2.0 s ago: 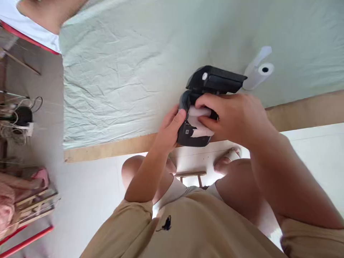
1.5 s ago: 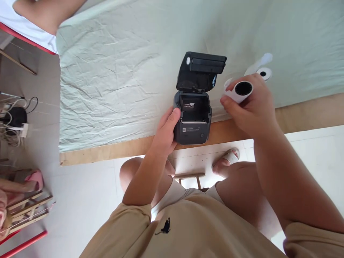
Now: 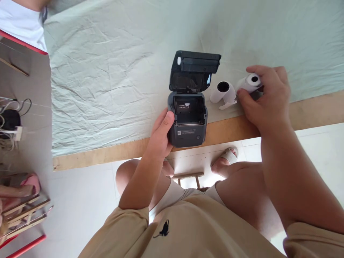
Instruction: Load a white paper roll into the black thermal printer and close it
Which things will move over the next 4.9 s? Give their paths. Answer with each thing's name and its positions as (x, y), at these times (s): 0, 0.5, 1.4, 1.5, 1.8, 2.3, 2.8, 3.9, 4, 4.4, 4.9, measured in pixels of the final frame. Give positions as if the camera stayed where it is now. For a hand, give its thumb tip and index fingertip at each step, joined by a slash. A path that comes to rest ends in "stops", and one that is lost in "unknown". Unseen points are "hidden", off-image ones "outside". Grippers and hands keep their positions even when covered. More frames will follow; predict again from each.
thick white paper roll with small core: (249, 84) (285, 62) (190, 119) (191, 122) (192, 136) (193, 132) (188, 132) (288, 66) (268, 73) (265, 72) (265, 72)
left hand: (169, 107)/(182, 110) (169, 106)/(182, 113) (194, 127)/(180, 105) (193, 129)/(177, 101) (187, 123)/(178, 104) (167, 106)/(183, 107) (166, 100)/(176, 112) (177, 107)/(183, 109) stops
right hand: (239, 95)/(246, 68) (250, 83)/(291, 35) (208, 123)/(205, 135) (221, 116)/(218, 133) (203, 116)/(218, 123) (199, 120)/(217, 122) (199, 125)/(216, 122) (265, 67)/(264, 65) (248, 80)/(254, 71) (220, 98)/(223, 75) (220, 101)/(217, 82)

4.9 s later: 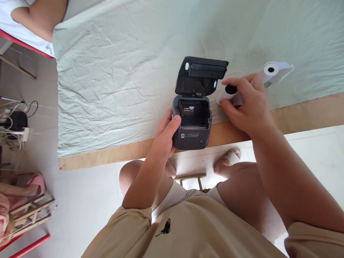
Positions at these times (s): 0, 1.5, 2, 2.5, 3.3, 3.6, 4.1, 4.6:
thin white paper roll with wide black core: (228, 95) (197, 134) (194, 135) (192, 132) (195, 115) (196, 118) (259, 78) (225, 92)
left hand: (181, 109)/(186, 111) (189, 130)/(177, 100) (190, 118)/(188, 105) (164, 103)/(180, 114) (181, 111)/(190, 112) (183, 113)/(191, 114) (180, 109)/(186, 110) (180, 108)/(186, 111)
right hand: (222, 102)/(220, 83) (197, 124)/(196, 96) (196, 127)/(197, 95) (198, 127)/(195, 97) (201, 110)/(197, 113) (202, 118)/(202, 120) (234, 82)/(238, 72) (216, 103)/(221, 82)

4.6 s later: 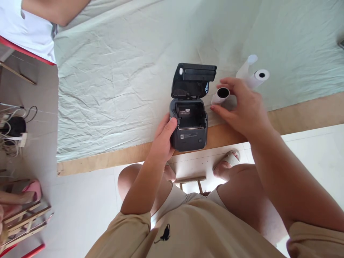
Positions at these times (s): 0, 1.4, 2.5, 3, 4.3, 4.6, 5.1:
thick white paper roll with small core: (257, 78) (250, 84) (190, 123) (192, 135) (191, 119) (193, 123) (284, 71)
left hand: (177, 112)/(184, 114) (178, 111)/(183, 114) (193, 126)/(180, 109) (192, 132)/(177, 107) (175, 111)/(182, 115) (181, 114)/(185, 119) (176, 111)/(180, 118)
right hand: (212, 106)/(217, 86) (233, 96)/(243, 74) (199, 123)/(198, 132) (203, 121)/(217, 125) (210, 105)/(217, 115) (199, 124)/(192, 121) (229, 90)/(235, 59)

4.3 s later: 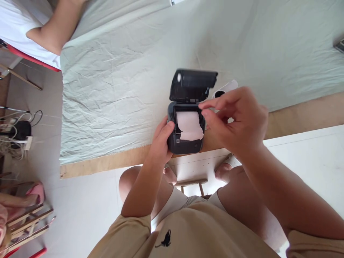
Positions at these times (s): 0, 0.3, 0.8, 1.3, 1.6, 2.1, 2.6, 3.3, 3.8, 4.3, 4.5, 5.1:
thin white paper roll with wide black core: (219, 95) (219, 95) (219, 95) (219, 95) (220, 101) (220, 101) (218, 101) (186, 121) (188, 126) (189, 139) (188, 138) (185, 137)
thick white paper roll with small core: (188, 122) (191, 126) (276, 76) (257, 83) stops
right hand: (206, 109)/(214, 118) (197, 127)/(191, 124) (225, 93)/(230, 64) (217, 102)/(224, 82) (215, 109)/(213, 94) (214, 108)/(209, 93) (212, 109)/(208, 90) (197, 119)/(191, 128) (214, 110)/(219, 81) (188, 128)/(187, 104) (189, 127)/(187, 103) (191, 130)/(193, 107)

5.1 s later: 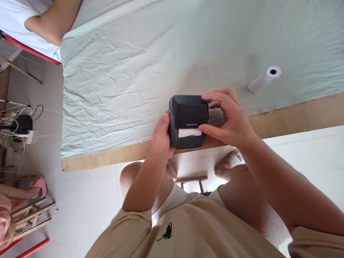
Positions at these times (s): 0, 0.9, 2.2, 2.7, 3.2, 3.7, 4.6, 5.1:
thin white paper roll with wide black core: (189, 132) (196, 120) (223, 94) stops
thick white paper roll with small core: (266, 78) (266, 78) (265, 77) (283, 62) (188, 115) (192, 124) (193, 133) (190, 134)
left hand: (169, 105)/(177, 115) (187, 114)/(190, 114) (179, 111)/(181, 111) (180, 110)/(181, 111) (179, 113)/(182, 108) (195, 134)/(181, 101) (177, 111)/(181, 106) (167, 105)/(176, 119)
right hand: (195, 125)/(198, 101) (200, 122)/(198, 121) (248, 87)/(259, 64) (245, 82)/(284, 44) (199, 112)/(195, 122) (212, 109)/(213, 90) (196, 122)/(217, 119) (195, 129)/(215, 121)

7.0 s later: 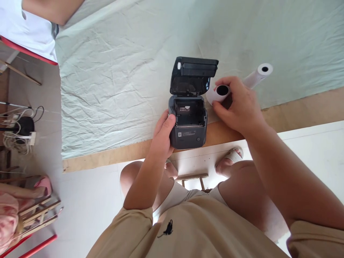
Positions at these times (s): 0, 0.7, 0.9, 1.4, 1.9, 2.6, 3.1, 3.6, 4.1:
thin white paper roll with wide black core: (219, 94) (221, 93) (217, 93) (185, 107) (185, 120) (187, 133) (186, 134) (187, 119) (191, 118)
left hand: (171, 109)/(181, 112) (174, 109)/(183, 111) (175, 109)/(182, 112) (181, 111)/(184, 109) (193, 128)/(175, 99) (184, 115)/(181, 106) (164, 105)/(175, 121) (180, 111)/(184, 112) (183, 116)/(189, 114)
right hand: (213, 104)/(211, 88) (217, 102)/(212, 81) (216, 103)/(209, 83) (203, 108)/(195, 115) (210, 105)/(217, 71) (194, 121)/(192, 95) (196, 126)/(195, 98) (211, 91)/(222, 94) (200, 120)/(196, 119)

